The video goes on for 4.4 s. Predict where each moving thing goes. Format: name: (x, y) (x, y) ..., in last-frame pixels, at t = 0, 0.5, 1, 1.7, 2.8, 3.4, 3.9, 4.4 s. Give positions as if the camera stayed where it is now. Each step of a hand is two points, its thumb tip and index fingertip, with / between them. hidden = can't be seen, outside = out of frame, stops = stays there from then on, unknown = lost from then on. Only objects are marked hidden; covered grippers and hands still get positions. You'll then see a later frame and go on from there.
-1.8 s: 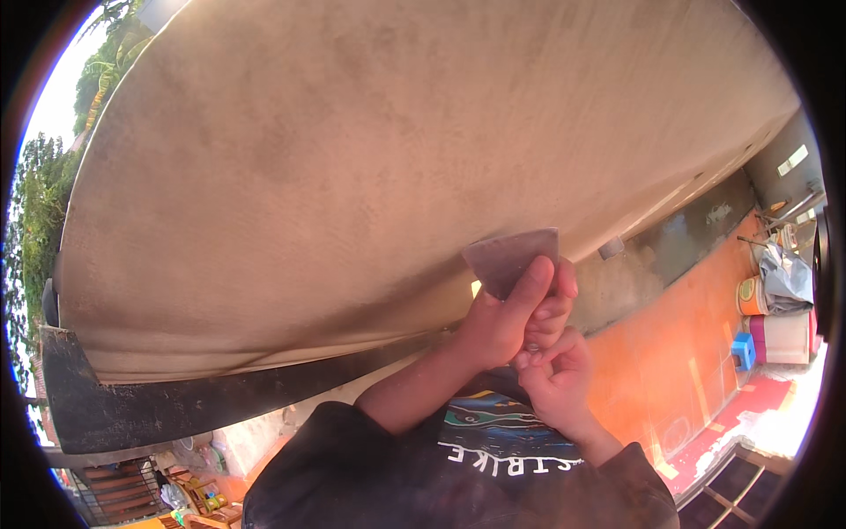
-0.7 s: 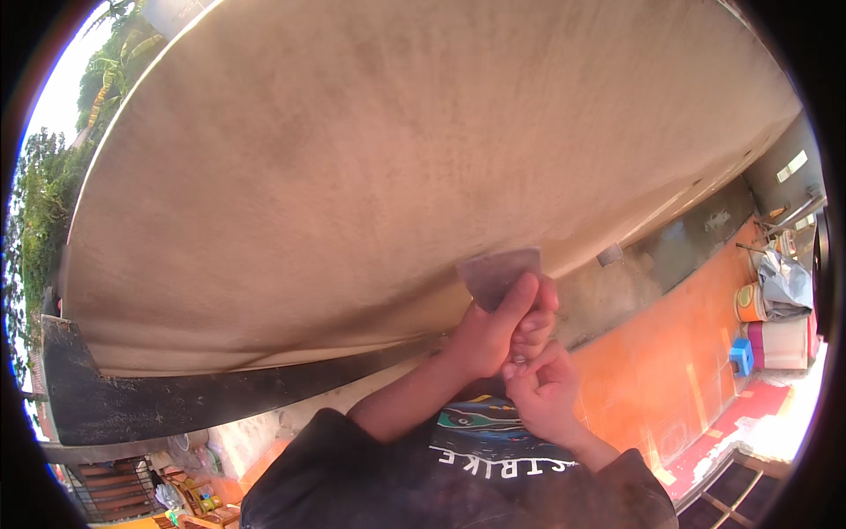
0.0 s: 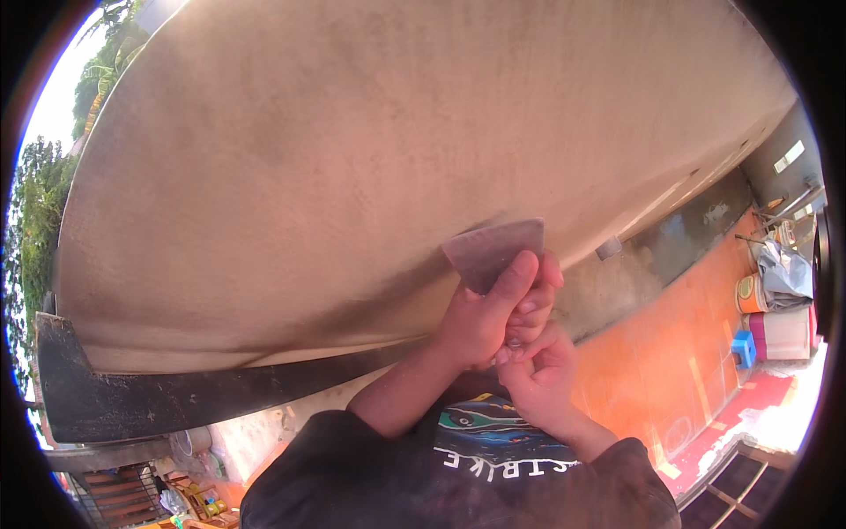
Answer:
metal putty scraper: (496, 262) (498, 264) (501, 264) (501, 276) (490, 273) (481, 262) (478, 258) (494, 320)
left hand: (518, 263)/(543, 290) (519, 266)/(547, 292) (523, 258)/(550, 284) (532, 262)/(553, 287) (514, 266)/(536, 297) (502, 262)/(528, 292) (502, 264)/(526, 293) (513, 331)/(538, 317)
right hand: (501, 361)/(518, 358) (502, 362)/(519, 361) (509, 355)/(523, 354) (511, 358)/(527, 358) (499, 362)/(514, 362) (494, 362)/(510, 360) (493, 358)/(509, 357) (507, 379)/(523, 365)

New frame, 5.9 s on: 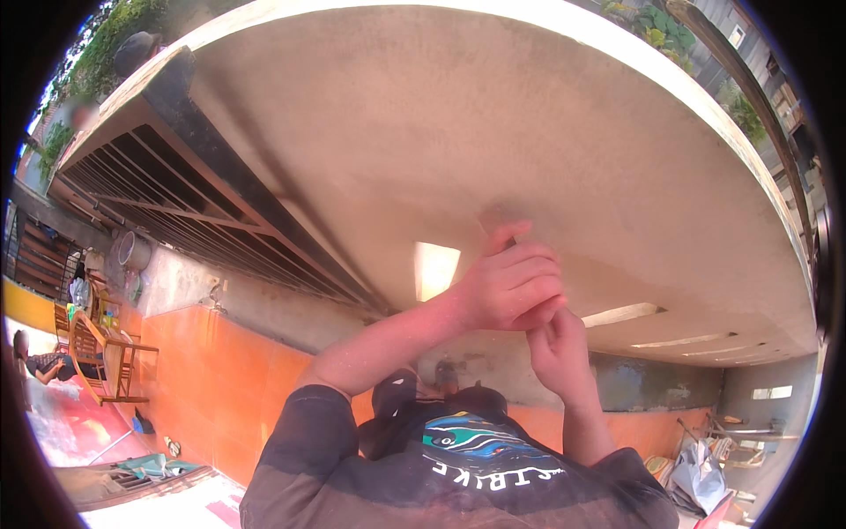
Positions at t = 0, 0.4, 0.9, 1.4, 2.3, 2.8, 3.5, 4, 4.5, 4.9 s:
metal putty scraper: (505, 222) (494, 231) (467, 228) (498, 237) (489, 234) (480, 229) (501, 237) (459, 231) (433, 219) (424, 213)
left hand: (559, 296)/(551, 288) (541, 294)/(523, 290) (524, 293)/(507, 287) (528, 295)/(517, 292) (529, 283)/(519, 282) (522, 281)/(517, 275) (525, 292)/(518, 291) (514, 281)/(502, 281) (498, 265)/(486, 266) (487, 263)/(480, 261)
right hand: (533, 320)/(531, 305) (522, 324)/(519, 319) (503, 325)/(502, 315) (508, 317)/(507, 313) (503, 310)/(503, 312) (499, 311)/(498, 310) (504, 314)/(502, 321) (502, 312)/(497, 329) (492, 302)/(487, 317) (472, 302)/(476, 310)

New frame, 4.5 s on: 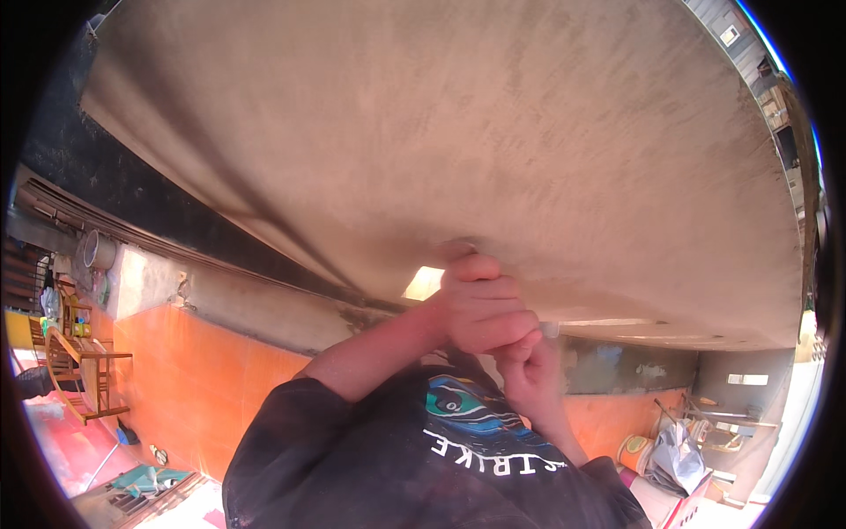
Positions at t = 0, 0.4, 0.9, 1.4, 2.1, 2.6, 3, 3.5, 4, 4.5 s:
metal putty scraper: (460, 251) (450, 244) (522, 265) (518, 266) (505, 265) (472, 253) (468, 254) (389, 221) (437, 313) (435, 284)
left hand: (553, 327)/(539, 328) (544, 327)/(534, 324) (553, 347)/(542, 341) (550, 340)/(540, 336) (555, 344)/(542, 337) (530, 316)/(516, 319) (545, 323)/(525, 323) (490, 290)/(482, 289) (428, 371)/(404, 327) (394, 355)/(406, 365)
right hand: (527, 351)/(516, 360) (509, 354)/(508, 356) (522, 354)/(511, 352) (518, 349)/(508, 355) (516, 349)/(505, 350) (501, 340)/(498, 342) (505, 347)/(505, 342) (468, 328)/(469, 318) (424, 344)/(413, 328) (412, 290)/(389, 310)

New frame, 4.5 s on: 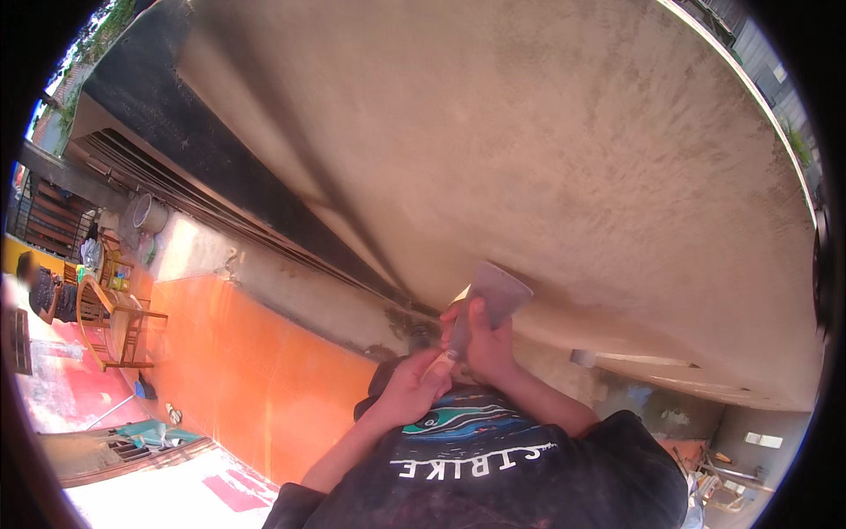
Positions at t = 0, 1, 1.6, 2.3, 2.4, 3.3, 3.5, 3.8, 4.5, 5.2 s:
metal putty scraper: (493, 298) (491, 315) (506, 293) (486, 296) (493, 296) (480, 296) (504, 285) (503, 290) (478, 302) (477, 296)
left hand: (443, 360)/(451, 370) (438, 353)/(433, 377) (437, 340)/(431, 364) (431, 324)/(421, 352) (430, 324)/(421, 352) (434, 325)/(421, 355) (433, 325)/(422, 357) (434, 326)/(420, 357) (425, 333)/(416, 368) (421, 324)/(414, 358)
right hand: (472, 300)/(446, 316) (464, 295)/(448, 310) (468, 280)/(450, 302) (454, 279)/(440, 300) (456, 279)/(441, 299) (455, 273)/(443, 300) (469, 278)/(450, 305) (474, 278)/(448, 304) (451, 286)/(433, 314) (455, 279)/(433, 302)

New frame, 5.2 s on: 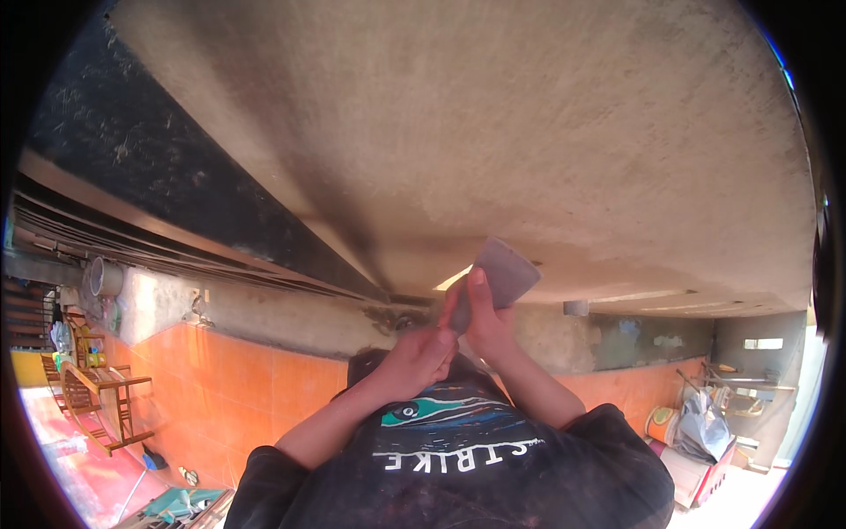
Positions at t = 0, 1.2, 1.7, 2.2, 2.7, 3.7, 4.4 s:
metal putty scraper: (498, 278) (492, 274) (500, 276) (504, 391) (522, 335) (517, 274) (536, 278)
left hand: (447, 322)/(445, 358) (446, 320)/(453, 360) (445, 332)/(453, 364) (465, 434)/(476, 441) (507, 360)/(518, 345) (519, 306)/(525, 329) (530, 308)/(528, 334)
right hand: (475, 266)/(454, 296) (471, 255)/(458, 279) (466, 283)/(451, 294) (473, 435)/(461, 414) (507, 389)/(490, 373) (496, 338)/(478, 346) (503, 341)/(484, 346)

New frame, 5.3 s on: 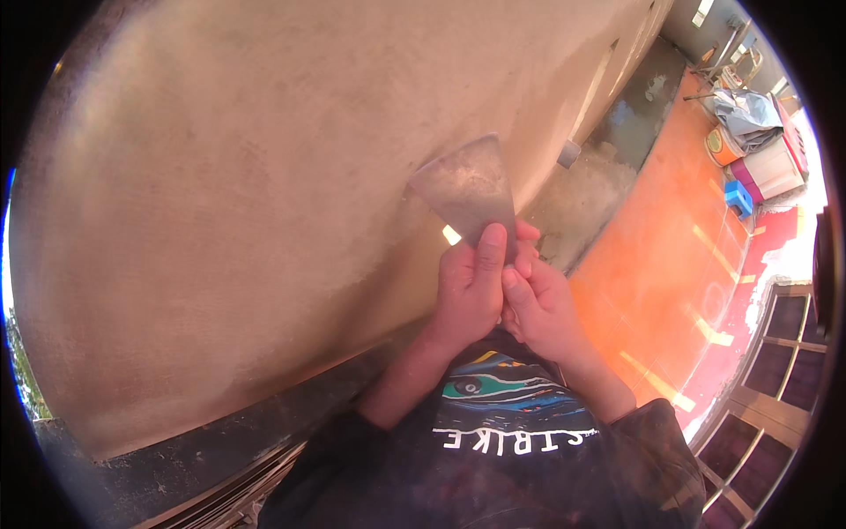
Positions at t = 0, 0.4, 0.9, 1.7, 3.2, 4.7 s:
metal putty scraper: (475, 201) (481, 215) (483, 204) (483, 207) (476, 172) (467, 204)
left hand: (493, 234)/(529, 245) (499, 230)/(530, 245) (500, 220)/(533, 236) (500, 219)/(531, 235) (489, 204)/(526, 231) (489, 255)/(524, 268)
right hand: (508, 280)/(503, 294) (504, 281)/(497, 293) (511, 267)/(509, 285) (512, 268)/(509, 288) (508, 261)/(497, 277) (433, 203)/(439, 233)

